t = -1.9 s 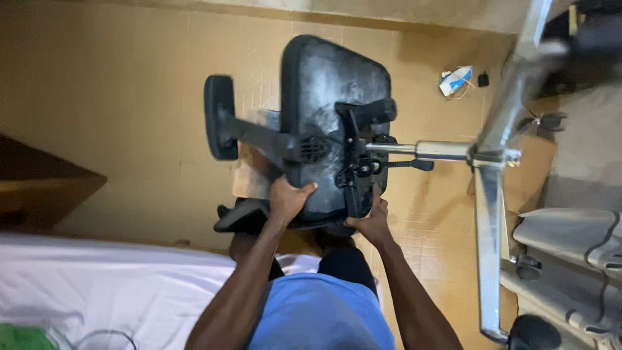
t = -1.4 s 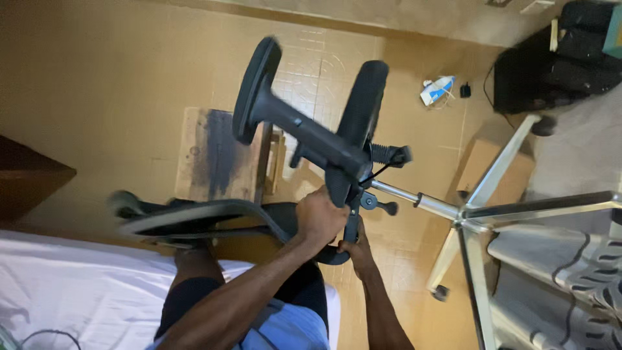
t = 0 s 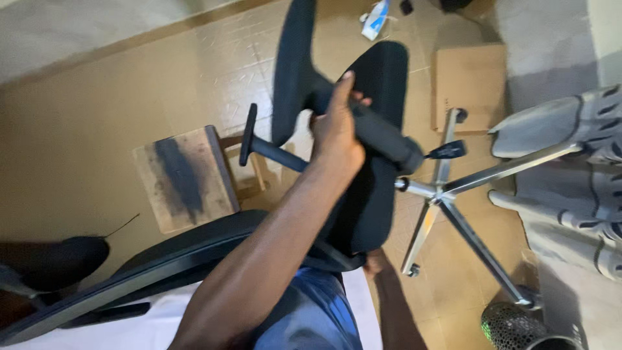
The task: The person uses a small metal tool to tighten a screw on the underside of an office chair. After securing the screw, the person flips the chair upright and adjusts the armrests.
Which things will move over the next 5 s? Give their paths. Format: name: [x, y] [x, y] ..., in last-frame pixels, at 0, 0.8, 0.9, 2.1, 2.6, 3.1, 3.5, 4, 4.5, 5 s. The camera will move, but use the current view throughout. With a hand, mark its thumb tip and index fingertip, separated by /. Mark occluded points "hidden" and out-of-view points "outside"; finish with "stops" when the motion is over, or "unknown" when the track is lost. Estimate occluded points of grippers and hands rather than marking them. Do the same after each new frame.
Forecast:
black mesh office chair: [367, 160] [348, 257] [344, 266] outside [47, 46] [67, 27] [88, 13] [156, 28] [152, 52] [133, 59]
left hand: [351, 76]/[353, 88] [284, 237]/[297, 229] [262, 264]/[273, 256] outside [91, 102]/[75, 90] [124, 104]/[124, 98] [161, 92]/[161, 84] [228, 118]/[228, 113] [225, 127]/[222, 117] [130, 156]/[134, 155]
right hand: [355, 234]/[354, 226] [363, 240]/[360, 229] [356, 230]/[353, 218] [181, 76]/[184, 67] [161, 93]/[155, 93] [175, 97]/[170, 93] [194, 79]/[193, 77] [244, 75]/[238, 75] [258, 105]/[244, 103] [213, 128]/[216, 130]

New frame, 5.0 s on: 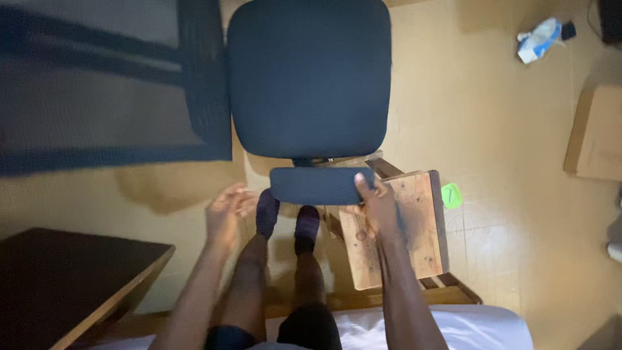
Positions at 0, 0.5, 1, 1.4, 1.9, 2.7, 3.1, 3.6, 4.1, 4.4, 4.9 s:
black mesh office chair: [309, 78] [261, 101] [212, 149] [163, 168] [154, 184] [53, 259] stops
left hand: [242, 191]/[243, 186] [251, 176]/[248, 178] [190, 193]/[185, 187] [157, 188]/[132, 183] [138, 178]/[105, 171] [176, 210]/[171, 195] [157, 239]/[165, 226] [90, 242]/[96, 226] [162, 284]/[164, 285] [178, 273]/[178, 273] [148, 196]/[129, 174]
right hand: [361, 178]/[355, 176] [288, 199]/[289, 199] [213, 233]/[218, 250] [362, 140]/[406, 111] [336, 184]/[381, 166] [272, 227]/[289, 208] [162, 285]/[172, 262] [160, 269]/[177, 242] [161, 272]/[179, 245] [197, 238]/[210, 214] [213, 196]/[225, 147]

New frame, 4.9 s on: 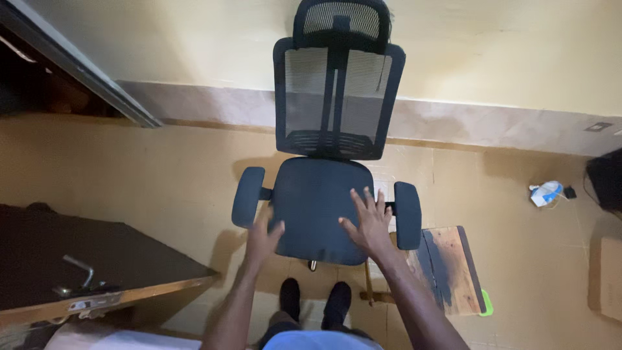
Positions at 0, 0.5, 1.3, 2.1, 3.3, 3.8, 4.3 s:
black mesh office chair: [321, 207] [321, 207] [321, 207] [321, 207] [325, 199] [327, 213] [311, 198]
left hand: [284, 222]/[270, 208] [246, 205]/[244, 182] [253, 268]/[247, 253] [274, 253]/[268, 247] [265, 233]/[250, 216] [264, 243]/[251, 226] [273, 264]/[267, 252]
right hand: [340, 220]/[353, 190] [356, 216]/[382, 187] [356, 254]/[372, 232] [351, 247]/[356, 238] [398, 232]/[420, 214] [395, 249]/[411, 230] [316, 264]/[323, 249]

